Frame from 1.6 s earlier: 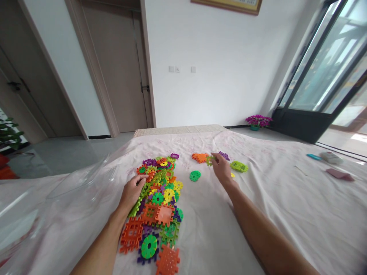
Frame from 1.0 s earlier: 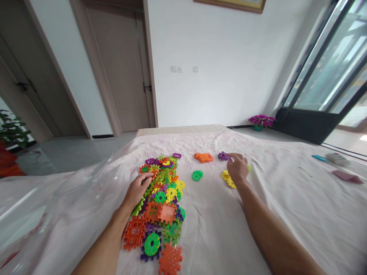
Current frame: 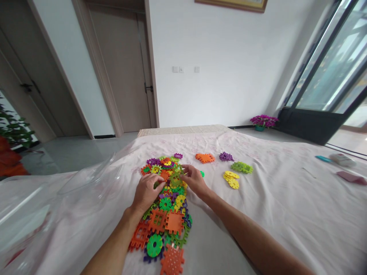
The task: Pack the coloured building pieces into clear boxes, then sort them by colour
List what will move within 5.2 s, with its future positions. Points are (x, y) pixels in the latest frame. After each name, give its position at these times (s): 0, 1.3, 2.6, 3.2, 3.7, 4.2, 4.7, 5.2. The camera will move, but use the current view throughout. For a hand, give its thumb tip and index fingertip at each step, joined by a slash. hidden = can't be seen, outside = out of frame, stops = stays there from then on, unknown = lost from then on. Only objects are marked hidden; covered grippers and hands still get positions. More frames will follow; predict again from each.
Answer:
lime green square piece: (176, 180) (233, 166) hidden hidden hidden hidden hidden hidden
solid orange square piece: (173, 260) (173, 260) (173, 260) (177, 207) stops
green round disc: (154, 245) (154, 245) (156, 252) (184, 192) (182, 194) stops
orange window square piece: (158, 221) (158, 221) (156, 196) (151, 192) stops
green gear piece: hidden hidden hidden hidden (189, 183) (194, 179) (201, 177) (206, 176)
left hand: (164, 183)/(164, 183) (159, 183)/(159, 177) (191, 232)/(195, 199) (184, 192)/(187, 181) (152, 178)/(153, 173) stops
right hand: (181, 177)/(181, 167) (230, 168)/(229, 164) (198, 181)/(195, 170) (205, 179)/(200, 170) (186, 200)/(183, 190) (193, 176)/(193, 176) (192, 178)/(192, 176) (179, 193)/(181, 182)

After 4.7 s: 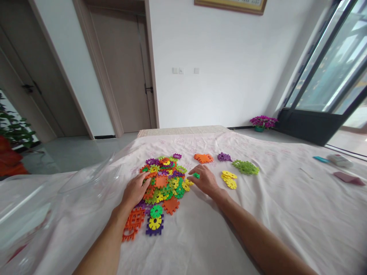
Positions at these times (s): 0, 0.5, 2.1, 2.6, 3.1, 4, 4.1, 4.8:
green gear piece: hidden hidden (197, 168) (200, 173) (204, 172) stops
yellow gear piece: hidden hidden hidden hidden hidden (172, 192) (172, 194) (182, 181)
right hand: (189, 178)/(190, 175) (176, 192)/(179, 181) (201, 166)/(201, 167) (198, 175)/(196, 171) (177, 198)/(179, 187) (173, 198)/(171, 189) (173, 199)/(172, 191) (184, 180)/(183, 180)

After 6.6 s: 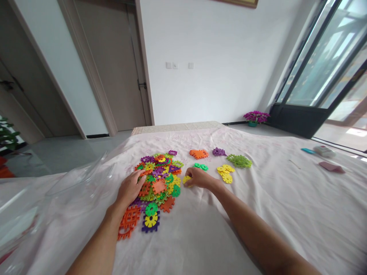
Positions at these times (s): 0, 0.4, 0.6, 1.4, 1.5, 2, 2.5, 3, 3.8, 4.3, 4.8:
green round disc: (175, 191) (175, 191) (175, 191) (175, 191) (177, 187) (198, 167) (201, 170) stops
yellow gear piece: (187, 180) (208, 167) (219, 165) (222, 171) stops
purple building piece: hidden hidden hidden hidden hidden (173, 170) (173, 169) (202, 152) (218, 152) (218, 152) hidden
small purple square piece: (173, 153) (173, 153) (173, 153) (173, 153) (173, 153) (173, 153) (173, 153) (173, 153) (173, 153) (176, 151) (216, 152)
right hand: (187, 186)/(188, 180) (207, 169)/(207, 169) (218, 169)/(217, 168) (181, 189)/(183, 189) (184, 185)/(186, 186) (204, 165)/(206, 167) (175, 175)/(170, 167) (204, 153)/(203, 152) (183, 155)/(179, 151) (181, 152)/(179, 151) (217, 148)/(217, 144)

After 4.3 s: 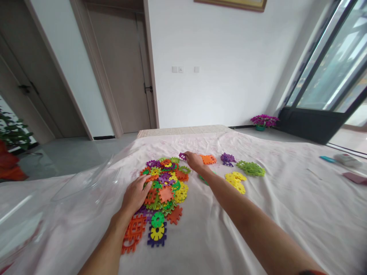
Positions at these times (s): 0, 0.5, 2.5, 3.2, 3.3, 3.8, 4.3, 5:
small purple square piece: (183, 156) (226, 159) (226, 159) (226, 159) (226, 159) (226, 159) (226, 159) hidden
lime green open piece: (185, 170) (185, 170) hidden (244, 164) (246, 163) (248, 163) (248, 163) hidden
lime green building piece: hidden (175, 161) (175, 161) (175, 161) (175, 161) (175, 161) (176, 162) (237, 159)
right hand: (187, 157)/(186, 156) (226, 153)/(226, 149) unknown

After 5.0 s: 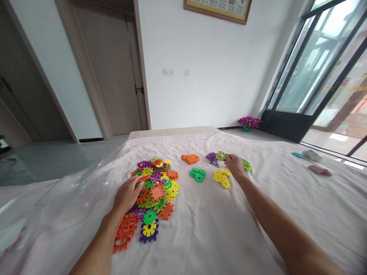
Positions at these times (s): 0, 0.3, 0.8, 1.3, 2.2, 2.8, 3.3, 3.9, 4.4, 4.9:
lime green building piece: (221, 156) (236, 162) (236, 162) (236, 162) (236, 162) (236, 162) hidden hidden hidden hidden
orange toothed piece: (173, 175) (173, 175) (173, 175) (173, 175) (172, 174) (178, 171) (191, 160) stops
right hand: (227, 158)/(224, 159) (242, 160)/(240, 155) (215, 163)/(216, 160) (188, 173)/(183, 172) (175, 177)/(173, 175) (184, 169)/(181, 170) (194, 161)/(191, 160) (197, 165)/(193, 163) (194, 164)/(192, 160) (166, 193)/(153, 192)

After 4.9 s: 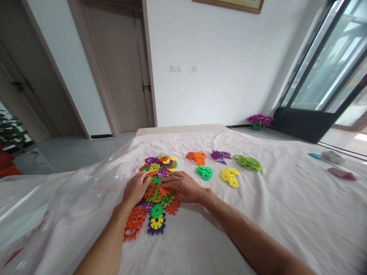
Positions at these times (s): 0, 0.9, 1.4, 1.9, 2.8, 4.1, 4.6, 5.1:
solid orange square piece: (165, 189) (202, 156) (200, 154) stops
small purple building piece: hidden (164, 173) (164, 173) (164, 173) (193, 161) (213, 157) (213, 157) hidden
purple toothed piece: hidden hidden hidden hidden hidden (164, 171) (176, 166) (213, 155)
left hand: (149, 177)/(151, 173) (147, 178)/(150, 175) (147, 178)/(149, 175) (145, 176)/(145, 173) (145, 183)/(152, 181) (145, 183)/(147, 187) stops
right hand: (173, 189)/(161, 188) (207, 157)/(207, 152) (201, 164)/(199, 164) (189, 168)/(185, 164) (197, 166)/(196, 163) (165, 176)/(160, 172) (174, 169)/(176, 167) (211, 159)/(211, 153)

